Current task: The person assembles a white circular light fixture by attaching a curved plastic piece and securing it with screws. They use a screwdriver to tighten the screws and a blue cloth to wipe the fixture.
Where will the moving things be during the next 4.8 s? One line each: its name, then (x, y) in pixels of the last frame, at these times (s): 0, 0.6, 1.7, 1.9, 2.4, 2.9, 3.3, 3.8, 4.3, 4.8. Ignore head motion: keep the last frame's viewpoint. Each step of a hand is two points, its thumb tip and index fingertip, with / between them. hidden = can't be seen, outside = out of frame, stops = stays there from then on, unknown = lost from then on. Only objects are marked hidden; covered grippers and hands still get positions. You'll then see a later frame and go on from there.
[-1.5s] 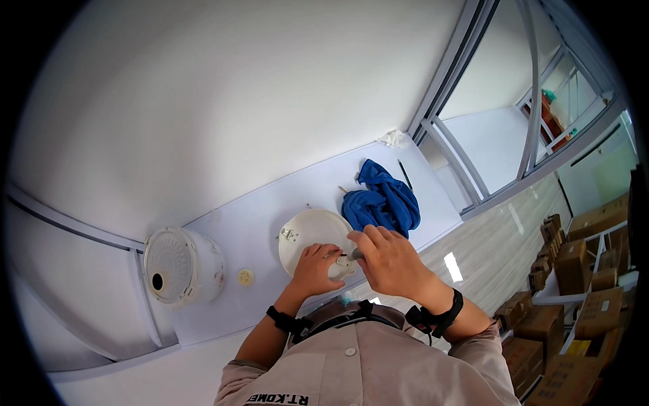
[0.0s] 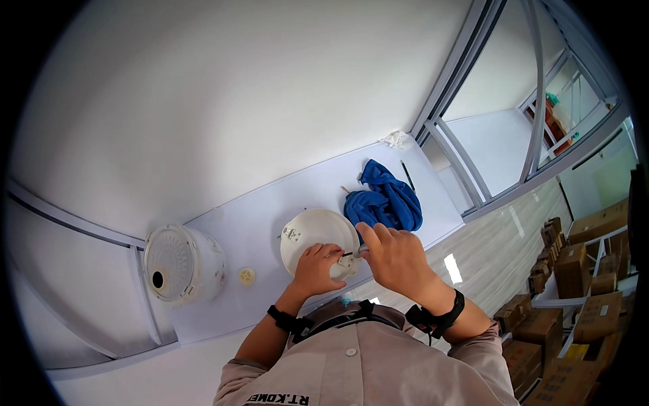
white round plastic cover: (318, 244) (318, 244) (319, 244) (320, 243) (319, 243) (312, 237) (304, 223) (244, 245) (269, 283) (273, 285)
gray-handled screwdriver: (362, 251) (358, 254) (353, 254) (354, 254) (359, 256) (400, 236) (401, 237) hidden hidden hidden
left hand: (341, 282)/(343, 256) (342, 282)/(341, 256) (342, 281)/(342, 257) (342, 281)/(342, 258) (338, 282)/(343, 255) (323, 276)/(336, 256) (312, 265)/(320, 257) (264, 296)/(267, 291) (273, 330)/(285, 323) (278, 329)/(288, 323)
right hand: (366, 255)/(364, 228) (363, 258)/(363, 237) (358, 254)/(368, 251) (357, 245)/(369, 248) (355, 262)/(368, 253) (394, 233)/(407, 227) (397, 235)/(406, 230) (325, 241)/(324, 231) (291, 235)/(294, 234) (302, 227)/(302, 226)

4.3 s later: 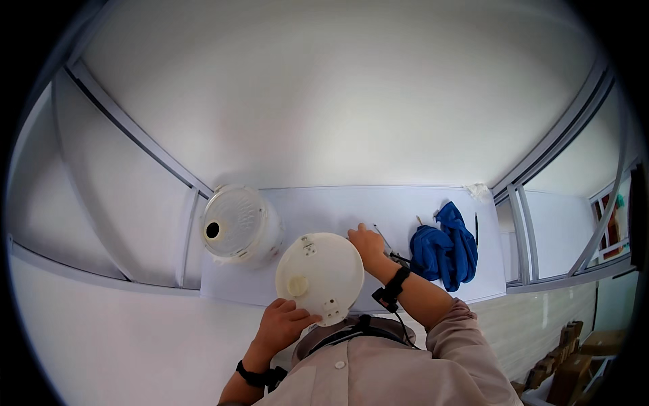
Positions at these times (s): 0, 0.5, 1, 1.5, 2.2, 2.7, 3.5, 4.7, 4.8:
white round plastic cover: (319, 277) (320, 280) (364, 270) (368, 262) stops
gray-handled screwdriver: hidden hidden (415, 254) (406, 280) (381, 287) (420, 290) (436, 283) (398, 273) (395, 273)
small metal screw: hidden hidden hidden hidden (363, 272) (351, 263) (357, 272) (368, 284) (367, 285)
left hand: (302, 321)/(317, 319) (306, 321)/(318, 319) (343, 304)/(352, 307) (354, 298)/(363, 286) (358, 275)/(362, 268) (343, 261)/(351, 263) (354, 271)/(361, 272) (352, 303)/(367, 286) (351, 304)/(366, 287)
right hand: (352, 241)/(355, 241) (365, 238)/(366, 237) (404, 250)/(406, 249) (395, 275)/(396, 273) (367, 278)/(368, 275) (428, 289)/(433, 275) (475, 275)/(468, 266) (394, 267)/(406, 264) (389, 267)/(403, 264)

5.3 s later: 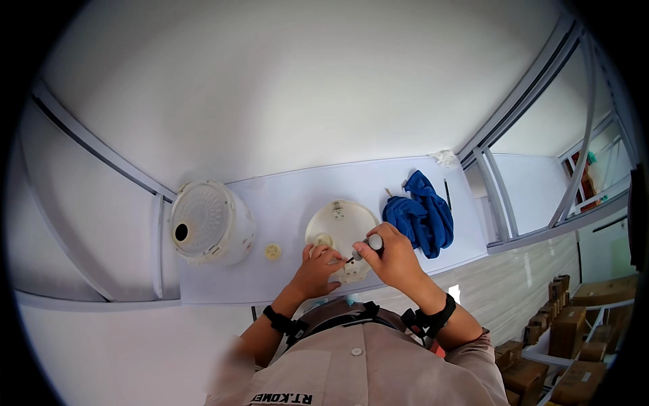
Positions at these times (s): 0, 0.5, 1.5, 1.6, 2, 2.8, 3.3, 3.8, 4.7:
gray-handled screwdriver: (366, 249) (354, 263) (379, 266) (375, 264) stops
left hand: (336, 286)/(345, 265) (338, 281)/(345, 266) (340, 277)/(358, 261) (340, 276)/(358, 260) (340, 273)/(358, 261) (341, 276)/(360, 261) stops
right hand: (356, 247)/(370, 238) (343, 273)/(352, 254) (378, 275)/(383, 251) (377, 276)/(380, 254) (370, 278)/(374, 249) (377, 277)/(381, 247) (381, 276)/(381, 249) (381, 264)/(388, 247) (379, 270)/(379, 251)

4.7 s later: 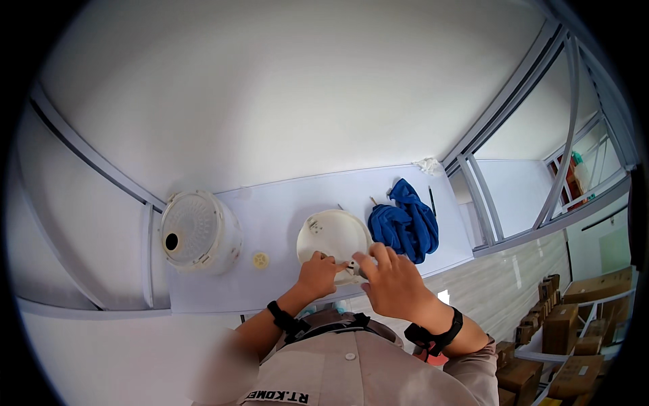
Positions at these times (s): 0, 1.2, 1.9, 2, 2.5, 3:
gray-handled screwdriver: (359, 270) (361, 268) (399, 259) (424, 255) (365, 238) (374, 226)
left hand: (330, 284)/(346, 266) (331, 286)/(346, 266) (325, 283)/(340, 268) (322, 282)/(335, 269) (307, 282)/(315, 272) (322, 289)/(312, 271)
right hand: (365, 276)/(364, 257) (363, 275)/(374, 268) (410, 255)/(416, 247) (446, 245)/(449, 241) (371, 250)/(377, 239) (375, 238)/(385, 240)

